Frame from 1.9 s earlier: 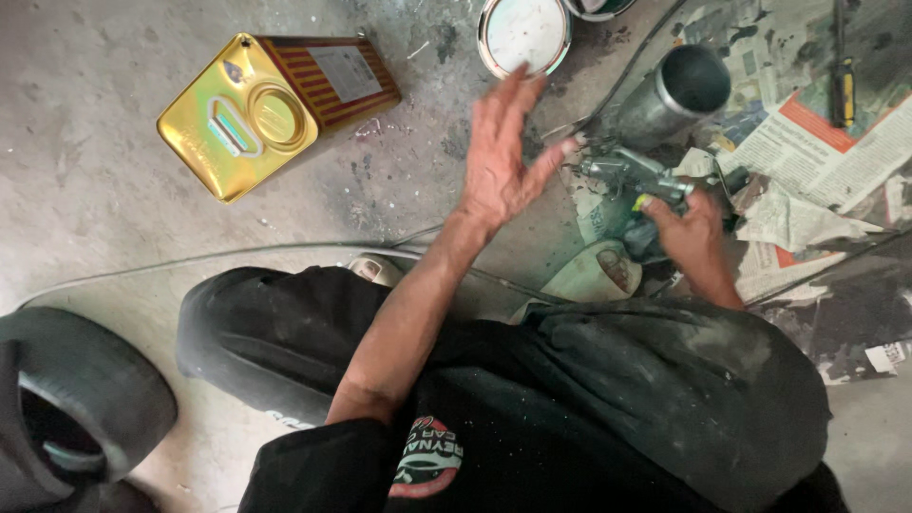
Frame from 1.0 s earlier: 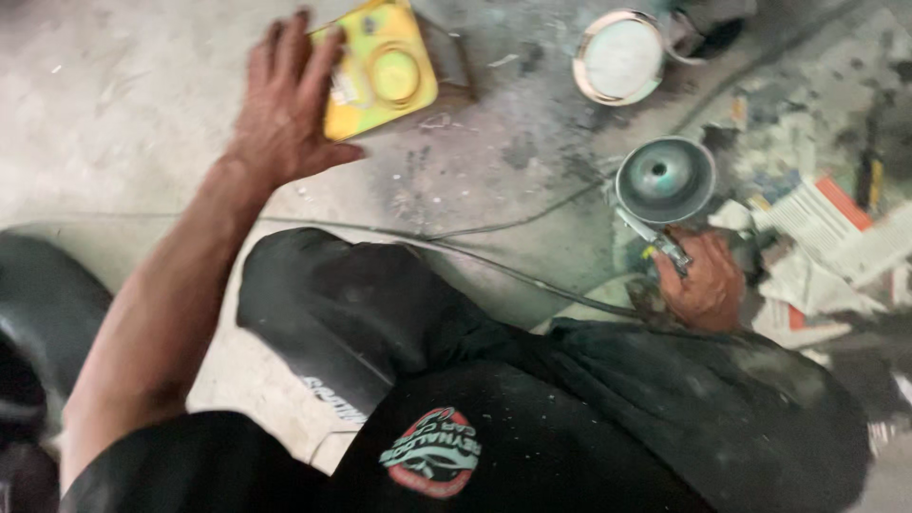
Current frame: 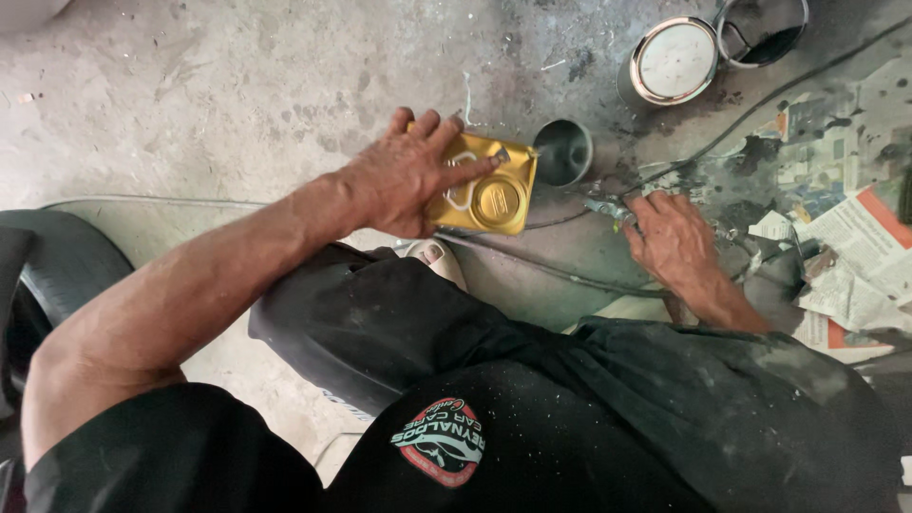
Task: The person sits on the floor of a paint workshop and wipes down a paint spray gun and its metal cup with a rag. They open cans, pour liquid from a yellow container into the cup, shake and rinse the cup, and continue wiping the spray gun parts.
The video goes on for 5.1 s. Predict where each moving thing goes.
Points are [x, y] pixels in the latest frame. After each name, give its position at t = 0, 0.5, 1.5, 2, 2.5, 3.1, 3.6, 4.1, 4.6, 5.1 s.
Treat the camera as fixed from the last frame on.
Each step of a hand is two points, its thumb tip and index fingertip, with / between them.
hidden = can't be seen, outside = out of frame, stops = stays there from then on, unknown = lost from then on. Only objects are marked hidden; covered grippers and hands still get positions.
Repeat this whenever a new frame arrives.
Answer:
yellow rectangular metal can: [482, 185] [505, 208] [504, 176] [479, 63] [444, 86] [420, 92] stops
paint spray gun with metal cup: [587, 181] [597, 196] [615, 185] [842, 159] [886, 311] [796, 214] [858, 264] outside outside outside
gray rag: hidden hidden hidden [742, 253] [750, 338] [708, 294] [703, 323] [850, 340] [902, 341] [882, 329]
left hand: [427, 234]/[494, 163] [434, 255]/[512, 187] [455, 216]/[523, 147] [443, 130]/[466, 23] [408, 158]/[413, 49] [772, 251]/[831, 128] [864, 293]/outside [702, 277]/[730, 227] [691, 270]/[717, 246] [692, 274]/[715, 252]
right hand: [627, 229]/[632, 204] [637, 245]/[638, 217] [647, 234]/[651, 208] [771, 230]/[801, 215] [800, 330]/[830, 338] [707, 278]/[731, 254] [709, 307]/[732, 274] outside outside outside

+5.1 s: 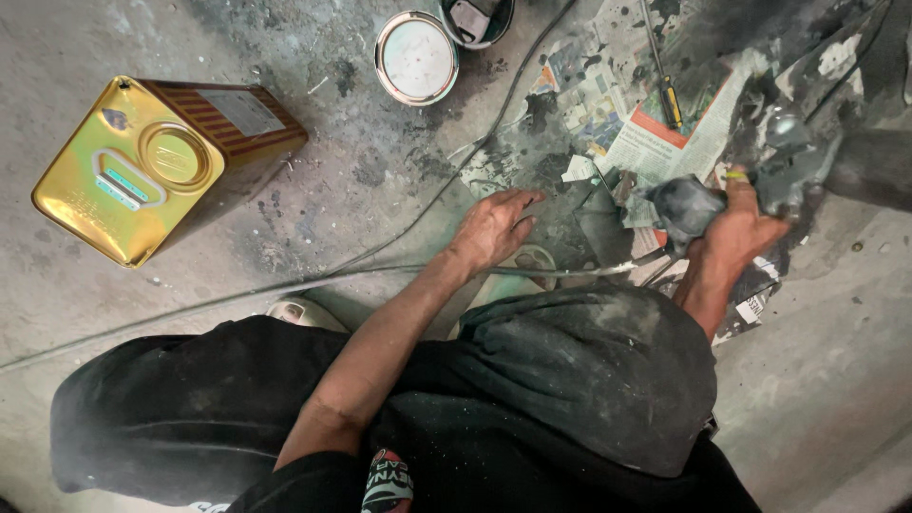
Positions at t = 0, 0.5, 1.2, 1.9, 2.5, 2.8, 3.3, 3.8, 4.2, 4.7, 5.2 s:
paint spray gun with metal cup: [815, 168] [795, 173] [745, 171] [721, 155] [636, 150] [613, 147] [616, 146] [752, 156] [839, 206] [844, 201] [840, 194]
gray rag: [685, 208] [668, 218] [623, 212] [612, 219] [580, 246] [578, 245] [578, 240] [623, 217] [672, 221] [675, 215] [672, 211]
left hand: [532, 222]/[543, 195] [529, 222]/[540, 197] [518, 217]/[529, 194] [533, 216]/[539, 190] [580, 163]/[568, 150] [563, 138]/[550, 145] [570, 142]/[555, 146] [564, 178]/[564, 156] [543, 215]/[551, 198] [539, 210]/[548, 195] [535, 210]/[543, 193]
right hand: [735, 177]/[768, 160] [715, 184]/[744, 169] [656, 189]/[699, 172] [642, 197]/[664, 181] [593, 214]/[585, 194] [578, 204]/[566, 189] [580, 203]/[574, 186] [658, 186]/[678, 167] [727, 202]/[767, 190] [734, 190]/[776, 179] [725, 190]/[776, 176]

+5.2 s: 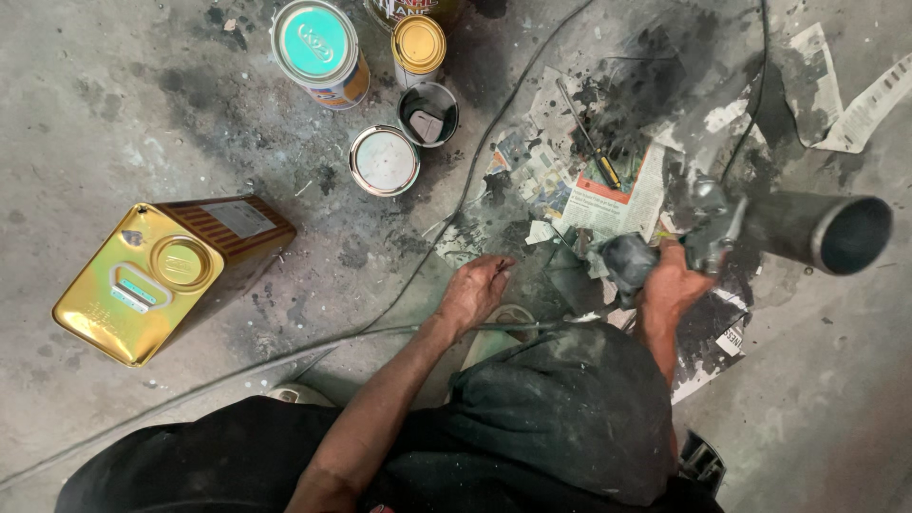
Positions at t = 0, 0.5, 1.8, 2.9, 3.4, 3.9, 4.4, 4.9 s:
paint spray gun with metal cup: [762, 231] [762, 235] [756, 240] [741, 234] [728, 231] [738, 245] [768, 224] [762, 224]
gray rag: [628, 262] [629, 265] [624, 269] [618, 287] [630, 283] [640, 279] [651, 275] [641, 271]
left hand: [506, 275]/[511, 260] [504, 275]/[510, 258] [591, 278]/[596, 260] [587, 270]/[590, 265] [669, 301]/[688, 272] [674, 300]/[699, 289] [557, 314]/[577, 289] [556, 317]/[572, 296]
right hand: [668, 239]/[707, 222] [670, 241]/[699, 228] [659, 242]/[677, 228] [659, 261]/[678, 227] [652, 253]/[656, 233] [651, 258]/[667, 241] [691, 247]/[713, 237] [684, 242]/[702, 231]

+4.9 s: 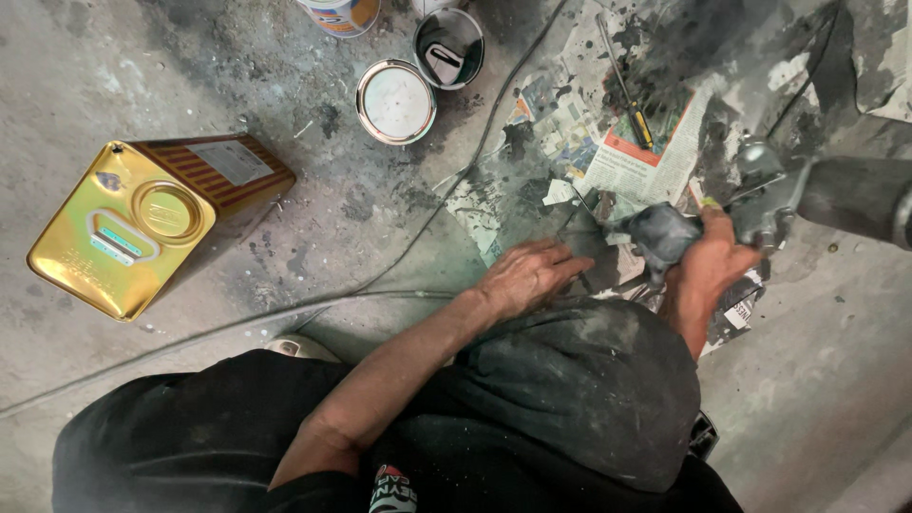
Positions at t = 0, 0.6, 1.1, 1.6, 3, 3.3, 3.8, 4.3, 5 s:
paint spray gun with metal cup: [805, 197] [800, 208] [762, 180] [736, 166] [708, 151] [753, 151] [779, 178] [779, 163] [775, 160]
gray rag: [663, 238] [662, 239] [675, 229] [665, 223] [598, 239] [637, 217] [658, 215] stops
left hand: [568, 281]/[588, 261] [568, 279]/[584, 262] [565, 275]/[589, 261] [572, 279]/[594, 265] [536, 289]/[557, 267] [533, 285]/[552, 266] [537, 282]/[558, 262] stops
right hand: [714, 210]/[735, 199] [713, 212]/[739, 208] [720, 198]/[748, 193] [708, 191]/[744, 189] [634, 197]/[647, 173] [678, 182]/[709, 160] [704, 185]/[747, 169] [704, 176]/[734, 162] [700, 176]/[733, 162]

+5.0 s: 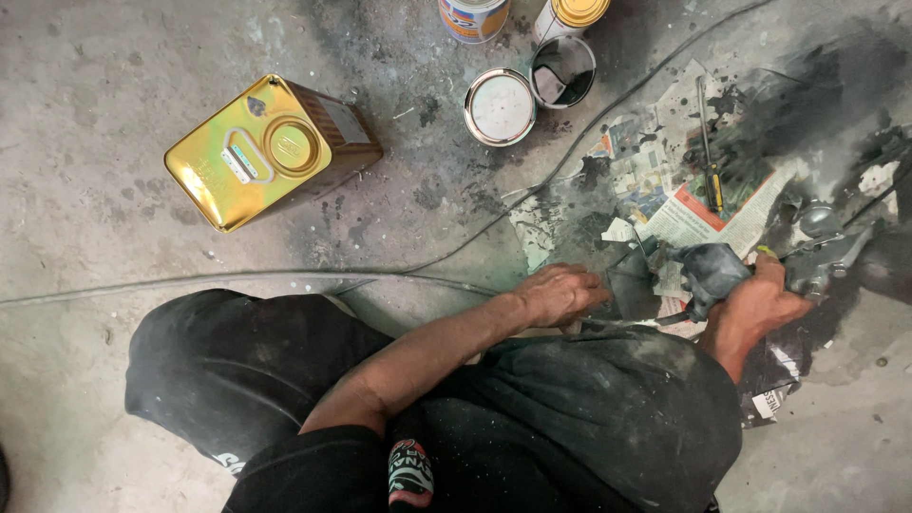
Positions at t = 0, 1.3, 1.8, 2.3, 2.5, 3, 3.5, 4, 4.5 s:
paint spray gun with metal cup: [848, 256] [813, 238] [807, 226] [773, 228] [765, 235] [683, 206] [661, 212] [689, 202] [689, 202]
round metal lid: [500, 107] [507, 102] [512, 105] [480, 113] [485, 104] [509, 97] [534, 113] [554, 126] [588, 173]
gray rag: [711, 275] [684, 279] [679, 282] [678, 280] [674, 280] [614, 295] [598, 294] [617, 291] [619, 200]
left hand: [581, 312]/[606, 297] [512, 136]/[520, 69] [507, 135]/[513, 65] [440, 88]/[510, 81] [452, 69]/[512, 77] [467, 72]/[520, 76] [500, 96]/[513, 78] [522, 101]/[555, 97] [566, 144]/[589, 137]
right hand: [767, 254]/[802, 249] [729, 257]/[763, 243] [724, 258]/[753, 247] [719, 258]/[748, 260] [713, 255]/[740, 254] [630, 266]/[629, 243] [610, 264]/[617, 258] [652, 286]/[660, 280] [608, 202]/[623, 178]

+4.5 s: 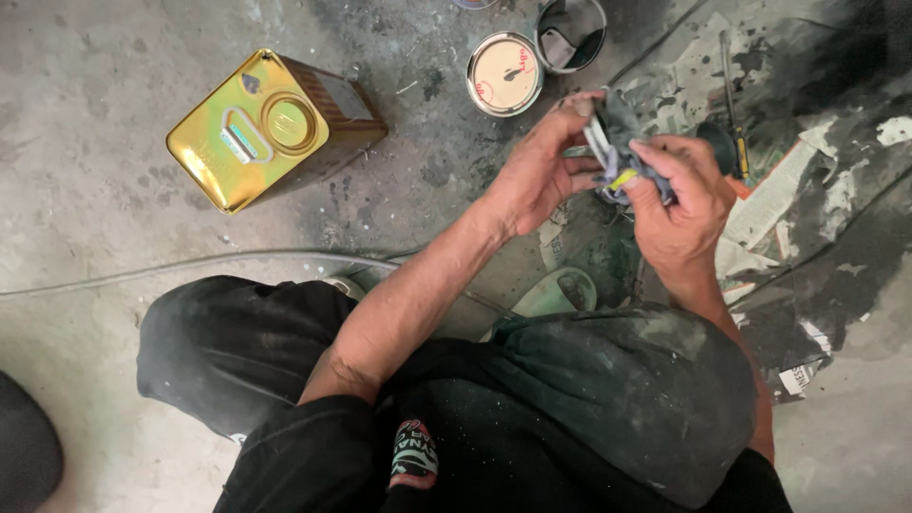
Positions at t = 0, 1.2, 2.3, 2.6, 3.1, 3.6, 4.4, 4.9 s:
round metal lid: [600, 140] [616, 135] [625, 154] [542, 104] [580, 128] [578, 125] [622, 145] [636, 145]
gray rag: [634, 168] [635, 188] [670, 199] [669, 226] [608, 169] [598, 177] [627, 181] [649, 181]
left hand: [577, 111]/[603, 102] [619, 165]/[618, 89] [609, 195]/[626, 108] [497, 100]/[561, 39] [565, 114]/[592, 76] [555, 92]/[587, 87] [585, 111]/[589, 86] [609, 198]/[671, 102]
right hand: [623, 171]/[639, 144] [630, 185]/[648, 174] [698, 174]/[705, 166] [734, 209]/[733, 202] [629, 144]/[630, 123] [606, 162]/[616, 141] [665, 164]/[655, 145] [687, 156]/[669, 132]

